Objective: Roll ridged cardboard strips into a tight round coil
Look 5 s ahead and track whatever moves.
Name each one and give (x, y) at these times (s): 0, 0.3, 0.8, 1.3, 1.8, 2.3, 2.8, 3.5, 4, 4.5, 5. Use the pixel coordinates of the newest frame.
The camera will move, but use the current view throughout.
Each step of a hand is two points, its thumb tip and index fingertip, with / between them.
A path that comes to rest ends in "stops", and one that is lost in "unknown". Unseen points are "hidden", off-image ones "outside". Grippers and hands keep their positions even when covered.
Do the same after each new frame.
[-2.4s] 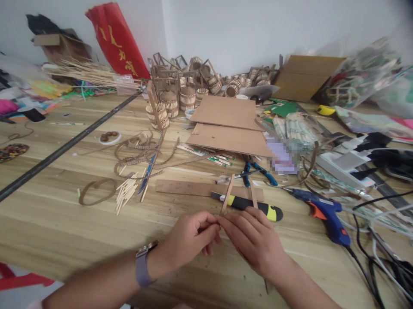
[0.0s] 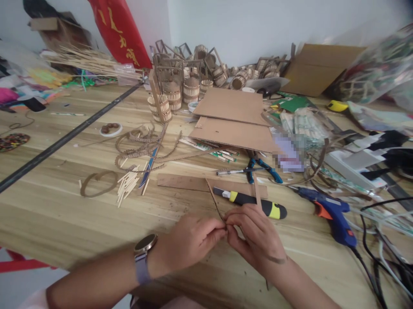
left hand: (224, 230)/(224, 237) (222, 230)/(225, 236) (222, 228)/(220, 233) (216, 231)/(214, 244) (229, 232)/(223, 239) (222, 224)/(216, 239) (219, 227)/(218, 241) (223, 226)/(222, 229) (221, 224)/(216, 235) (221, 220)/(218, 234) (216, 228)/(217, 243)
right hand: (232, 220)/(226, 230) (233, 219)/(230, 229) (237, 217)/(236, 227) (231, 230)/(231, 243) (239, 221)/(239, 237) (221, 224)/(220, 222) (234, 212)/(232, 220) (243, 212)/(238, 215) (263, 186)/(265, 199) (233, 228)/(220, 223) (227, 231)/(219, 221)

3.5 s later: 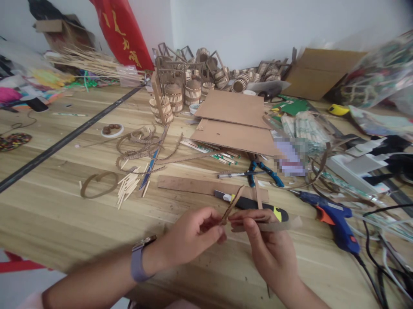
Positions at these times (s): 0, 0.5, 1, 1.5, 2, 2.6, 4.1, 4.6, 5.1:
ridged cardboard strip: (224, 220) (223, 221) (222, 220) (221, 220) (224, 231) (221, 221) (226, 225) (224, 224) (222, 221)
left hand: (224, 230)/(223, 233) (222, 228)/(217, 240) (222, 224)/(219, 238) (217, 232)/(217, 247) (217, 238)/(223, 249) (215, 229)/(227, 233) (222, 231)/(223, 240) (222, 230)/(217, 247) (223, 223)/(222, 238)
right hand: (244, 216)/(239, 220) (265, 190)/(266, 203) (234, 232)/(221, 227) (228, 236)/(219, 225) (236, 225)/(231, 231) (235, 225)/(225, 225) (240, 221)/(237, 227) (233, 227)/(230, 234) (231, 223)/(222, 221)

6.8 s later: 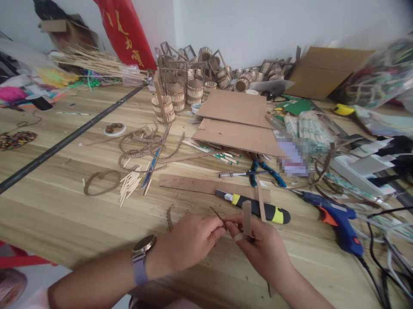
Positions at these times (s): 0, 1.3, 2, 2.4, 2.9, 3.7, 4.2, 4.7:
left hand: (221, 229)/(218, 238) (219, 226)/(218, 238) (221, 232)/(219, 245) (225, 227)/(217, 238) (224, 232)/(216, 248) (223, 226)/(216, 242) (226, 225)/(221, 240) (223, 229)/(220, 246)
right hand: (230, 223)/(224, 229) (229, 225)/(222, 231) (235, 219)/(233, 232) (228, 225)/(226, 236) (232, 213)/(235, 228) (229, 221)/(226, 234) (226, 219)/(228, 239) (230, 212)/(241, 235)

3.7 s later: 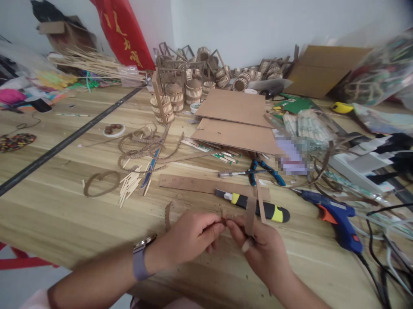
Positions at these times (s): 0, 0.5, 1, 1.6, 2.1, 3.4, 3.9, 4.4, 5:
ridged cardboard strip: (223, 220) (222, 219) (223, 225) (222, 222) (222, 224) (152, 221) (154, 226) (162, 225) (258, 260)
left hand: (223, 225)/(216, 242) (225, 225)/(221, 239) (222, 228)/(220, 245) (219, 228)/(217, 246) (216, 223)/(214, 233) (219, 222)/(212, 230) (219, 222)/(212, 228) (221, 229)/(215, 234) (255, 261)/(234, 254)
right hand: (228, 220)/(226, 233) (225, 218)/(228, 238) (229, 211)/(240, 234) (228, 212)/(230, 229) (225, 212)/(238, 232) unknown

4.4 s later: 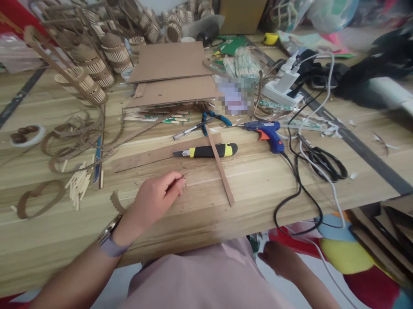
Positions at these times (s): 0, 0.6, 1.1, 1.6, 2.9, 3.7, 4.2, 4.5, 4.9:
ridged cardboard strip: (117, 202) (206, 186) (190, 173) (154, 172) (161, 150) stops
flat-faced cardboard strip: (220, 166) (220, 166) (220, 166) (222, 169) (160, 146) (161, 146) (168, 141) (180, 136) (182, 138)
left hand: (183, 181)/(182, 188) (204, 188)/(196, 193) (165, 181)/(166, 187) (126, 187)/(123, 206) (170, 156)/(176, 164) (171, 157)/(176, 167) (183, 174)/(186, 178) (182, 179)/(187, 184) (175, 180)/(183, 187)

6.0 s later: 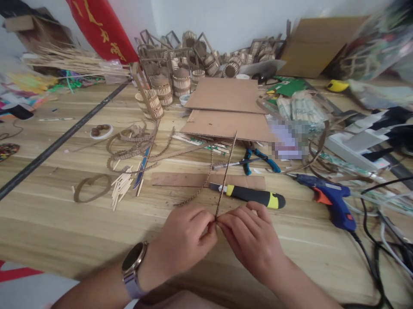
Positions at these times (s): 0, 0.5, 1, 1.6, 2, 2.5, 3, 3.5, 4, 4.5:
flat-faced cardboard strip: (225, 178) (223, 182) (225, 183) (224, 181) (222, 182) (220, 183) (219, 182) (214, 193) (220, 189) (217, 197)
left hand: (205, 221)/(208, 233) (203, 225)/(201, 239) (207, 231)/(208, 243) (212, 234)/(214, 244) (212, 237)/(211, 248) (213, 224)/(216, 234) (212, 225)/(210, 241) (219, 228)/(217, 229) (210, 224)/(209, 236) (216, 227)/(212, 233)
right hand: (223, 220)/(219, 227) (221, 226)/(216, 231) (226, 228)/(221, 233) (233, 224)/(234, 234) (235, 219)/(239, 232) (223, 232)/(221, 229) (234, 220)/(235, 227) (234, 229)/(231, 237) (228, 223)/(226, 229) (232, 224)/(234, 232)

